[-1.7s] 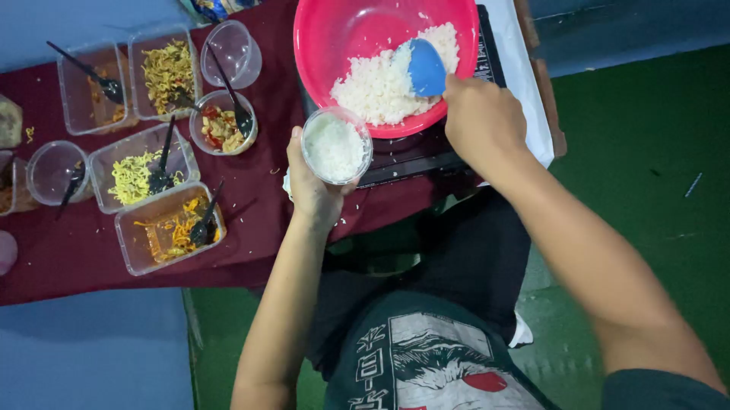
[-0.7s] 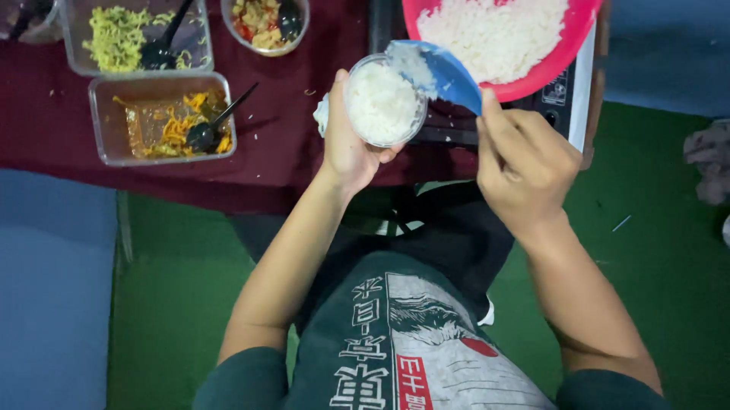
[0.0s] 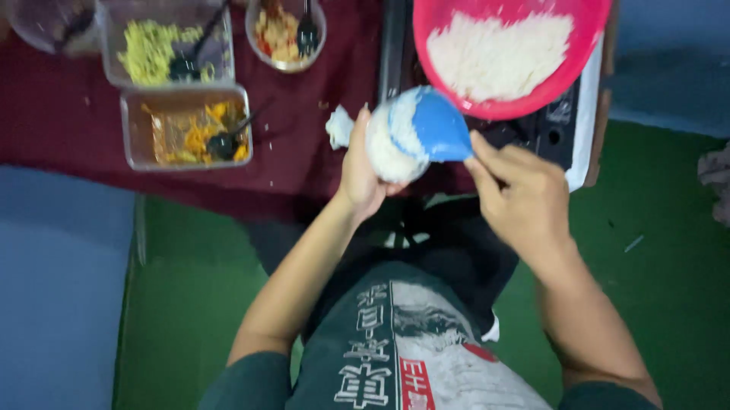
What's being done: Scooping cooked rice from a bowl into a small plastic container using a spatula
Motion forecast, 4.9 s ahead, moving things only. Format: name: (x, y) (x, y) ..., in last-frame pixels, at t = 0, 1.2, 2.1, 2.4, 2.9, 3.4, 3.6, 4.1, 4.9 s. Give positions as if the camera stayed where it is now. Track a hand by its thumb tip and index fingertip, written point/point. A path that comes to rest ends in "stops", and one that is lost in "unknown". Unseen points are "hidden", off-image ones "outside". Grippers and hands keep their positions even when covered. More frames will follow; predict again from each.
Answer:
small round clear plastic container of rice: (396, 142) (397, 190) (390, 222) (399, 224) (407, 222) (400, 206) (394, 203) stops
blue plastic rice spatula: (436, 128) (434, 194) (428, 231) (433, 234) (444, 229) (460, 196) (440, 199) (429, 203) (431, 214)
left hand: (365, 111)/(398, 141) (370, 159)/(419, 178) (365, 193)/(413, 205) (372, 195)/(415, 205) (384, 190)/(427, 207) (368, 181)/(411, 192) (361, 179)/(407, 192) (359, 181)/(411, 187) (363, 184)/(413, 185)
right hand: (471, 161)/(467, 140) (464, 223)/(460, 197) (458, 259)/(457, 230) (463, 261)/(457, 234) (474, 258)/(472, 232) (490, 232)/(495, 212) (471, 227)/(471, 211) (466, 228)/(465, 212) (466, 239)/(469, 218)

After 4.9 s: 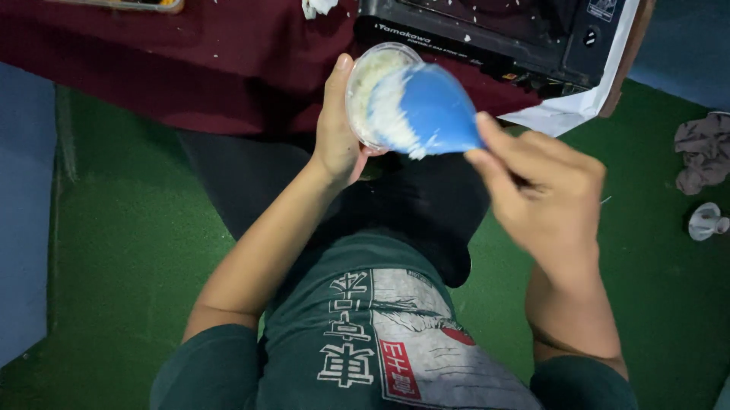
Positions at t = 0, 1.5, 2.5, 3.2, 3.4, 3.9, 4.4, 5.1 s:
small round clear plastic container of rice: (384, 97) (389, 104) (393, 99) (383, 101) (382, 106) (370, 115) (356, 121) (341, 118)
blue plastic rice spatula: (431, 112) (448, 86) (418, 110) (423, 113) (423, 105) (396, 134) (370, 118) (366, 128)
left hand: (345, 58)/(410, 77) (355, 66)/(407, 62) (357, 68)/(405, 85) (342, 68)/(401, 67) (341, 71)/(397, 66) (330, 82)/(380, 83) (317, 88)/(363, 81) (300, 86)/(347, 75)
right hand: (472, 151)/(483, 119) (482, 129)/(496, 101) (454, 152)/(451, 130) (470, 153)/(460, 129) (471, 146)/(465, 127) (442, 162)/(427, 144) (416, 149)/(405, 123) (417, 161)/(402, 147)

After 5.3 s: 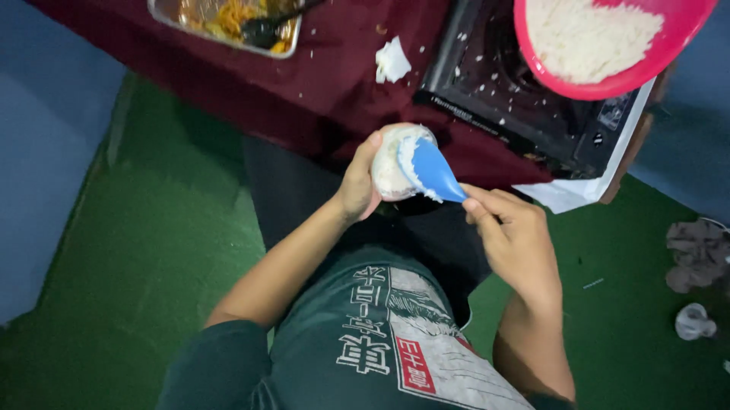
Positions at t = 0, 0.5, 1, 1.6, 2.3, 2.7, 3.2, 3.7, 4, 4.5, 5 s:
small round clear plastic container of rice: (401, 163) (415, 148) (415, 141) (411, 135) (408, 128) (409, 130) (423, 114) (441, 116) (429, 113) (425, 108) (435, 104)
blue plastic rice spatula: (431, 170) (459, 153) (459, 150) (463, 142) (459, 142) (456, 156) (479, 137) (482, 144) (478, 132) (463, 123) (462, 123)
left hand: (380, 133)/(414, 124) (400, 114)/(429, 111) (398, 107)/(433, 122) (392, 102)/(430, 109) (388, 92)/(431, 112) (390, 99)/(429, 110) (403, 71)/(438, 83) (411, 75)/(462, 100) (408, 69)/(450, 84) (398, 67)/(444, 82) (413, 53)/(453, 86)
right hand: (469, 200)/(456, 187) (486, 183)/(481, 167) (490, 181)/(481, 166) (494, 172)/(479, 157) (487, 173)/(472, 161) (484, 185)/(468, 173) (505, 172)/(501, 157) (512, 176)/(509, 163) (511, 171)/(509, 151) (497, 159)/(496, 139) (496, 158)/(495, 137)

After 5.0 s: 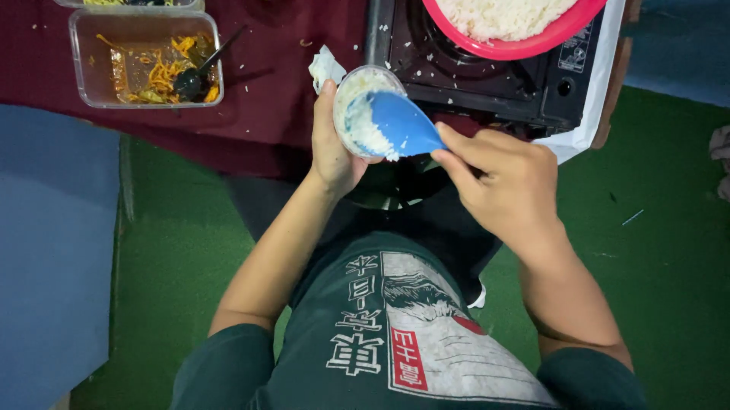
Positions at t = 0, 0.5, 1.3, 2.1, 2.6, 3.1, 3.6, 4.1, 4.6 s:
blue plastic rice spatula: (398, 125) (414, 124) (403, 128) (412, 128) (411, 136) (402, 126) (408, 129) (406, 134) (409, 139)
left hand: (329, 71)/(385, 87) (336, 85)/(373, 74) (339, 94)/(378, 81) (341, 95)/(378, 82) (336, 98)/(373, 83) (339, 98)/(384, 90) (335, 89)/(393, 91) (336, 97)/(379, 88) (335, 90)/(376, 85)
right hand: (443, 151)/(433, 132) (457, 151)/(446, 135) (445, 156)/(435, 137) (453, 157)/(448, 138) (453, 161)/(443, 143) (441, 154)/(432, 135) (451, 157)/(444, 138) (444, 160)/(436, 143) (447, 159)/(441, 144)

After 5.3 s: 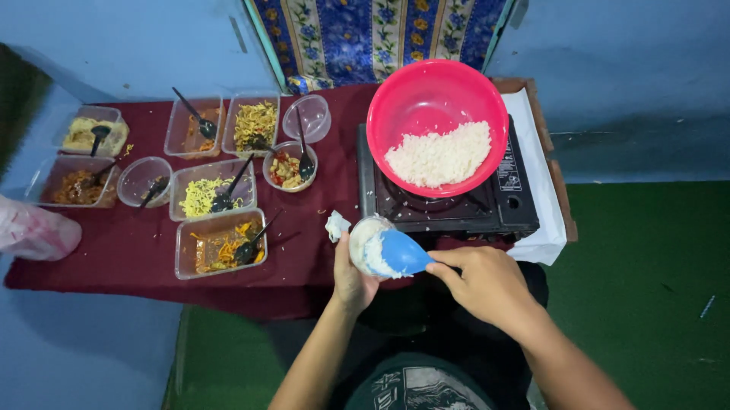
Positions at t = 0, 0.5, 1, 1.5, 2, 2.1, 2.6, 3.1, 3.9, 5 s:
blue plastic rice spatula: (400, 253) (396, 241) (396, 253) (399, 239) (392, 250) (395, 242) (396, 252) (400, 242) (401, 237) (387, 244)
right hand: (431, 267)/(427, 256) (425, 256)/(419, 244) (427, 265)/(421, 254) (426, 255)/(421, 243) (424, 263)/(418, 249) (423, 258)/(418, 243) (425, 266)/(420, 254) (427, 257)/(422, 241) (430, 256)/(426, 238) (417, 256)/(416, 243)

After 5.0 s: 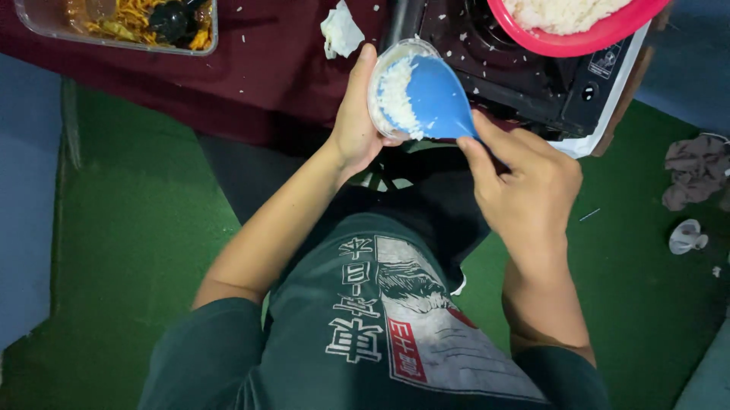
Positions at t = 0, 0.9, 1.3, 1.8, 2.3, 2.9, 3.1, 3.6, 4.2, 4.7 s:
small round clear plastic container of rice: (406, 90) (411, 70) (438, 18) (449, 5) outside outside (434, 2) (423, 38) (414, 69) (418, 84)
blue plastic rice spatula: (432, 99) (623, 33) (599, 4) outside outside outside outside (556, 3) (526, 23) (485, 80)
left hand: (368, 47)/(430, 80) (369, 30)/(430, 43) outside outside outside outside outside outside/(435, 11) (367, 17)/(457, 39) (378, 32)/(453, 58)
right hand: (469, 135)/(477, 115) (641, 78)/(655, 47) (602, 51)/outside (558, 58)/(590, 8) (568, 41)/(555, 39) (607, 31)/outside (579, 52)/(599, 17) (583, 77)/(603, 54) (569, 93)/(583, 65) (533, 125)/(541, 103)

